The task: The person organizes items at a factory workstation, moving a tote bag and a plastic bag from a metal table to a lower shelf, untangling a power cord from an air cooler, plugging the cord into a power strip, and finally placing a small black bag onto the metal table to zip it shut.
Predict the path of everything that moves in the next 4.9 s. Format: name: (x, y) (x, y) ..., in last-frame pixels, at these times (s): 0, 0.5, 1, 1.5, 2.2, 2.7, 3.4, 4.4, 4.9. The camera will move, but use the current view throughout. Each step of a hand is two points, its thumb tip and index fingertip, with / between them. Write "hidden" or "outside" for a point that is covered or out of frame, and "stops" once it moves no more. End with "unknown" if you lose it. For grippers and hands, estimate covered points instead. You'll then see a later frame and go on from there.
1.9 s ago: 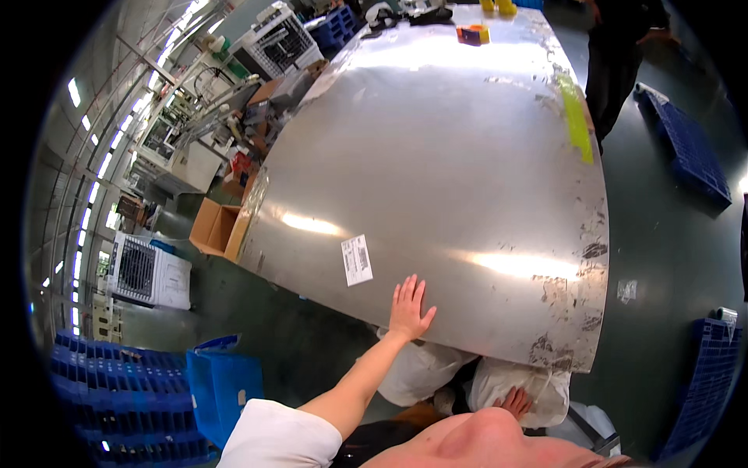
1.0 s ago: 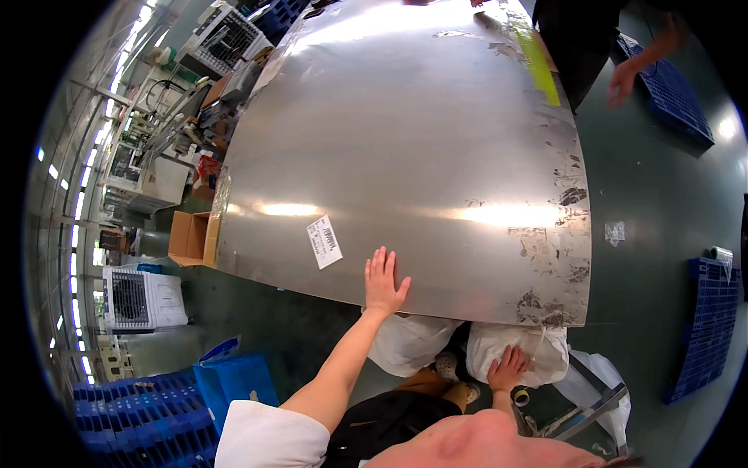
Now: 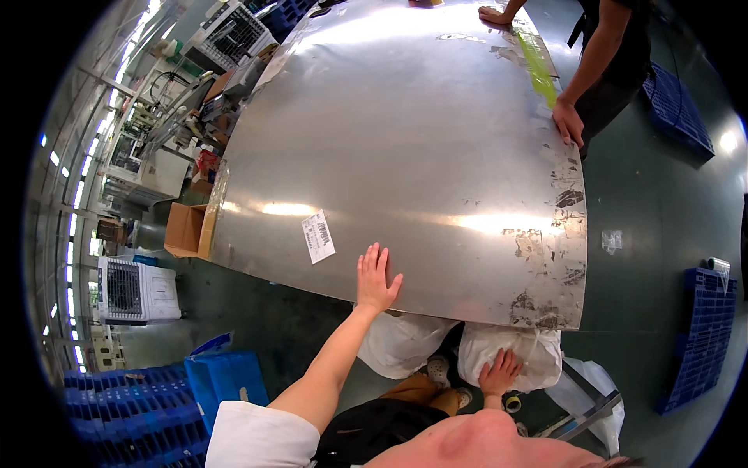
left hand: (400, 276)/(386, 248) (395, 278)/(380, 250) (390, 271)/(378, 244) (391, 275)/(378, 249) (392, 270)/(377, 245) (397, 451)/(393, 444) (407, 438)/(408, 437) (442, 427)/(439, 410) outside/(457, 464)

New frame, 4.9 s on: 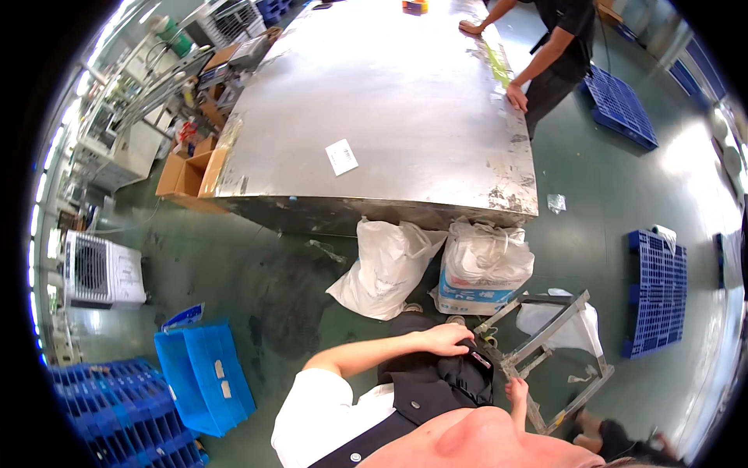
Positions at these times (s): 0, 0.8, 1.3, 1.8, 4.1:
left hand: (465, 352)/(471, 340) (270, 334)/(304, 303) outside (239, 357)/(234, 321) (390, 185)/(369, 171)
right hand: (511, 377)/(510, 378) (487, 367)/(490, 365) (486, 343)/(488, 340) (478, 333)/(477, 334) (457, 89)/(466, 77)

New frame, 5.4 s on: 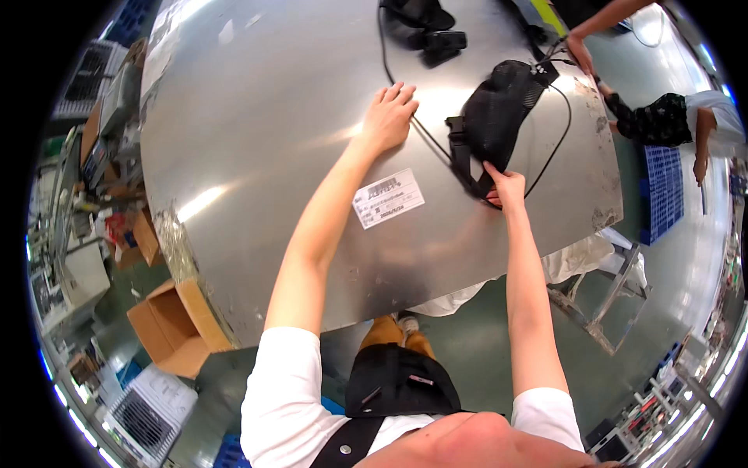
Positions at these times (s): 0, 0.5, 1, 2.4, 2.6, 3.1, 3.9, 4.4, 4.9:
black mesh waist bag: (497, 115) (497, 109) (401, 216) (332, 266) (332, 267) (318, 268) (316, 271) (314, 268) (334, 255)
black cap with mounted camera: (418, 19) (398, 76) (371, 144) (284, 193) stops
long black cable: (411, 117) (338, 213) (239, 294) (176, 220) stops
white-labeled device with short cables: hidden hidden hidden (382, 264) (376, 266) (365, 271) (346, 291) (340, 297) (354, 319)
left hand: (409, 115)/(412, 105) (380, 227)/(378, 225) (257, 314)/(257, 313) (358, 270)/(364, 261) (357, 275)/(362, 264) (354, 275)/(352, 270) (316, 302)/(320, 291) (316, 278)/(306, 250) (325, 276)/(305, 264)
right hand: (484, 162)/(490, 181) (486, 156)/(490, 172) (348, 253)/(356, 251) (400, 271)/(398, 269) (392, 269)/(389, 268) (359, 285)/(363, 279) (371, 295)/(376, 290) (360, 299)/(369, 303) (366, 333)/(375, 336)

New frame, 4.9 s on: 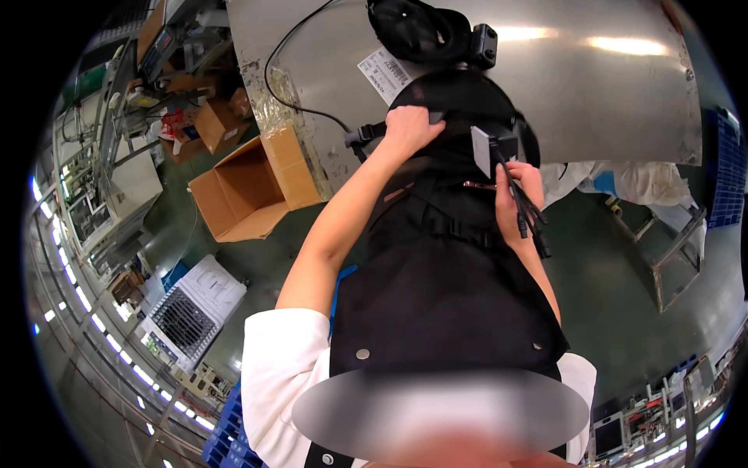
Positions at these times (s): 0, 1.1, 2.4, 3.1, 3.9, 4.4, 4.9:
black mesh waist bag: (453, 108) (467, 106) (453, 112) (406, 117) (426, 117) (430, 108) (437, 97)
white-labeled device with short cables: (491, 151) (594, 211) (598, 176) (455, 136) (449, 114) (449, 100) (444, 93)
left hand: (442, 126)/(419, 114) (430, 137)/(438, 130) (465, 126)/(484, 112) (419, 126)/(435, 101) (387, 135)/(407, 118) (388, 126)/(385, 104) (407, 116)/(411, 98)
right hand: (501, 168)/(510, 173) (536, 196)/(540, 205) (562, 160)/(561, 166) (475, 117)/(476, 112) (487, 113)/(490, 120) (511, 121)/(503, 115) (453, 144)/(455, 128)

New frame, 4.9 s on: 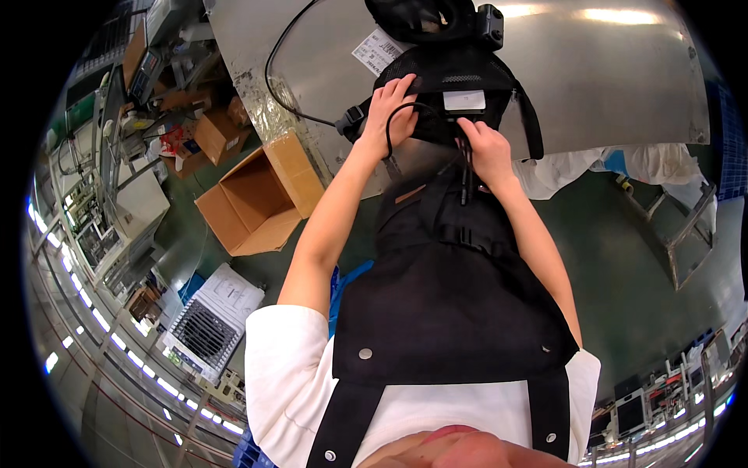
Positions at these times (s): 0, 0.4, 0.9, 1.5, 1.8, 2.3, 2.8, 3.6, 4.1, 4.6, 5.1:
black mesh waist bag: (444, 91) (442, 90) (450, 78) (454, 63) (454, 63) (432, 71) (415, 79) (403, 83) (411, 93) (406, 91) (403, 88)
white-labeled device with short cables: (464, 103) (466, 102) (477, 75) (483, 55) (481, 47) (429, 66) stops
left hand: (414, 113)/(417, 94) (439, 99)/(437, 68) (423, 123)/(418, 92) (426, 120)/(423, 107) (429, 116)/(429, 105) (411, 138)/(408, 131) (397, 142)/(395, 135) (445, 105)/(445, 93) (438, 99)/(403, 59) (436, 94)/(405, 57) (480, 113)/(474, 95)
right hand: (464, 138)/(465, 122) (458, 138)/(450, 127) (468, 100)/(464, 83) (469, 87)/(468, 64) (468, 96)/(463, 85) (452, 105)/(446, 99) (427, 114)/(425, 103) (471, 72)/(477, 75) (479, 90)/(485, 91) (478, 92)/(484, 93) (484, 83)/(487, 74)

